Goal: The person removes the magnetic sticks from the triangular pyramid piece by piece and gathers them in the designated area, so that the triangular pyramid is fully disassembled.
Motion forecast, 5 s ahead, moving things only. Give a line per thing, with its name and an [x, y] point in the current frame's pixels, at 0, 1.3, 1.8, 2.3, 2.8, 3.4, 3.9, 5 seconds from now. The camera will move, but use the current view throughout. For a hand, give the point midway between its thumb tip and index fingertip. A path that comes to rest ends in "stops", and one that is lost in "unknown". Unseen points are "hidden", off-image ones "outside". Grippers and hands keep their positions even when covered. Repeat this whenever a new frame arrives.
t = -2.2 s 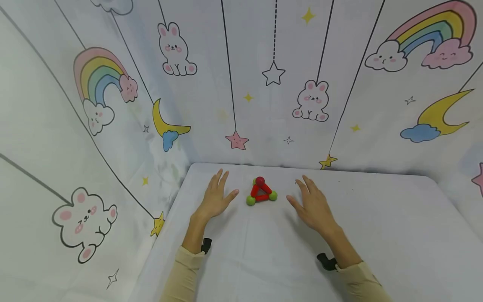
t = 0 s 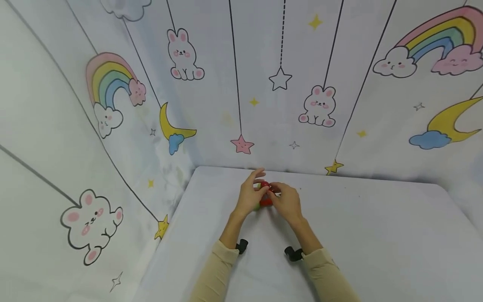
red magnetic ball: [264, 185] [264, 184] [260, 182] [255, 182] [248, 182] [240, 186] [240, 191] [239, 193]
red magnetic stick: hidden hidden hidden [256, 194] [251, 193] [247, 195] [247, 198] [247, 200]
left hand: [268, 178] [268, 179] [263, 177] [257, 176] [250, 175] [241, 179] [239, 184] [238, 188]
right hand: [270, 188] [271, 189] [273, 189] [277, 189] [282, 190] [289, 191] [293, 193] [295, 200]

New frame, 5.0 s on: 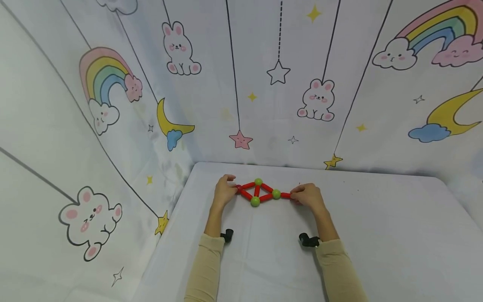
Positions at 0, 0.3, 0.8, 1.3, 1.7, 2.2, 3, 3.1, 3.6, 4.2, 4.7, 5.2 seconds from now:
red and green magnetic stick frame: [263, 193] [263, 193] [262, 193] [261, 193] [259, 195] [280, 195] stops
red magnetic ball: [239, 189] [238, 190] [238, 190] [238, 190] [240, 191] [245, 192] [248, 193] [248, 193] [247, 194] [240, 190] [236, 187] [232, 183]
left hand: [237, 184] [238, 183] [239, 183] [239, 184] [241, 184] [247, 186] [250, 187] [250, 187] [250, 187] [240, 183] [237, 182] [233, 178]
right hand: [294, 195] [293, 190] [280, 187] [267, 186] [258, 185] [254, 187] stops

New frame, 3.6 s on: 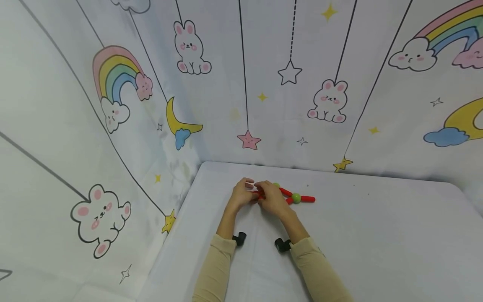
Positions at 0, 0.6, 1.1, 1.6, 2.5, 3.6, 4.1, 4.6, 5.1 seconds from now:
red and green magnetic stick frame: [288, 195] [289, 197] [289, 197] [289, 196] [279, 199] stops
red magnetic ball: [254, 195] [247, 190] [243, 188] [239, 184] [237, 176] stops
red magnetic stick: [260, 197] [263, 196] [264, 197] [263, 198] [268, 203] stops
left hand: [258, 188] [248, 184] [244, 182] [240, 178] [237, 170] [235, 170] [242, 168] [257, 181] [264, 185]
right hand: [259, 194] [260, 191] [259, 190] [260, 190] [272, 184] [279, 183] stops

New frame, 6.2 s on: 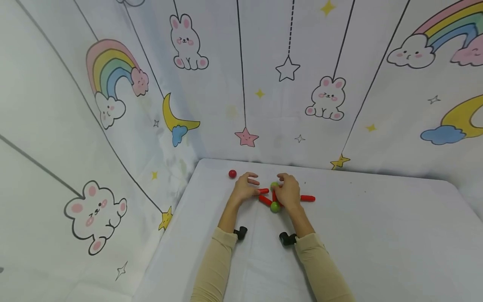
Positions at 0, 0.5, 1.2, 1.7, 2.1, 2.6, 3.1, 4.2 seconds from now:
red magnetic stick: [263, 191] [260, 189] [249, 185] [241, 185] [236, 185] [233, 183] [231, 184] [230, 186]
left hand: [260, 184] [257, 182] [245, 178] [237, 179] [231, 177] [228, 177] stops

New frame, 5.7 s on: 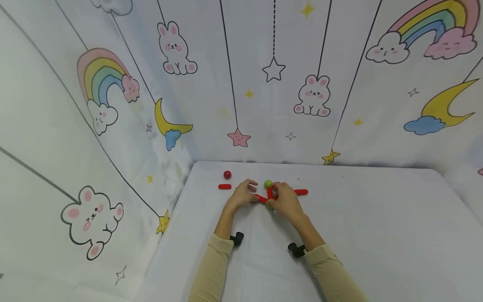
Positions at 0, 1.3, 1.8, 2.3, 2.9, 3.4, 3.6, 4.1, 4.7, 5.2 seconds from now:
red magnetic stick: [261, 199] [262, 199] [261, 199] [261, 199] [253, 197] [243, 192] [237, 190] [229, 188] [225, 188] [225, 189]
left hand: [260, 192] [258, 191] [257, 190] [256, 190] [249, 189] [236, 184] [231, 182] [223, 182] [218, 183] [217, 185]

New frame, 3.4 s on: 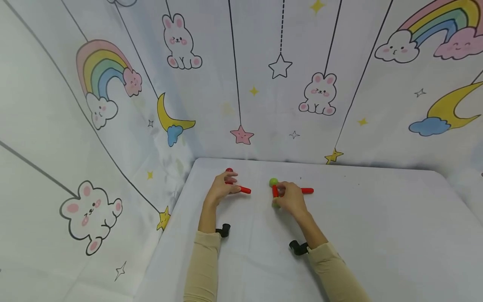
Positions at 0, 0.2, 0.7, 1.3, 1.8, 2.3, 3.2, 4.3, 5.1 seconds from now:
red magnetic stick: [245, 190] [239, 188] [231, 186] [227, 186] stops
left hand: [239, 182] [233, 181] [225, 180] [220, 180] [219, 183] [219, 182] [221, 176] [247, 178] [271, 194]
right hand: [277, 194] [277, 194] [278, 194] [277, 194] [277, 194] [277, 194] [286, 186] [288, 191] [283, 192]

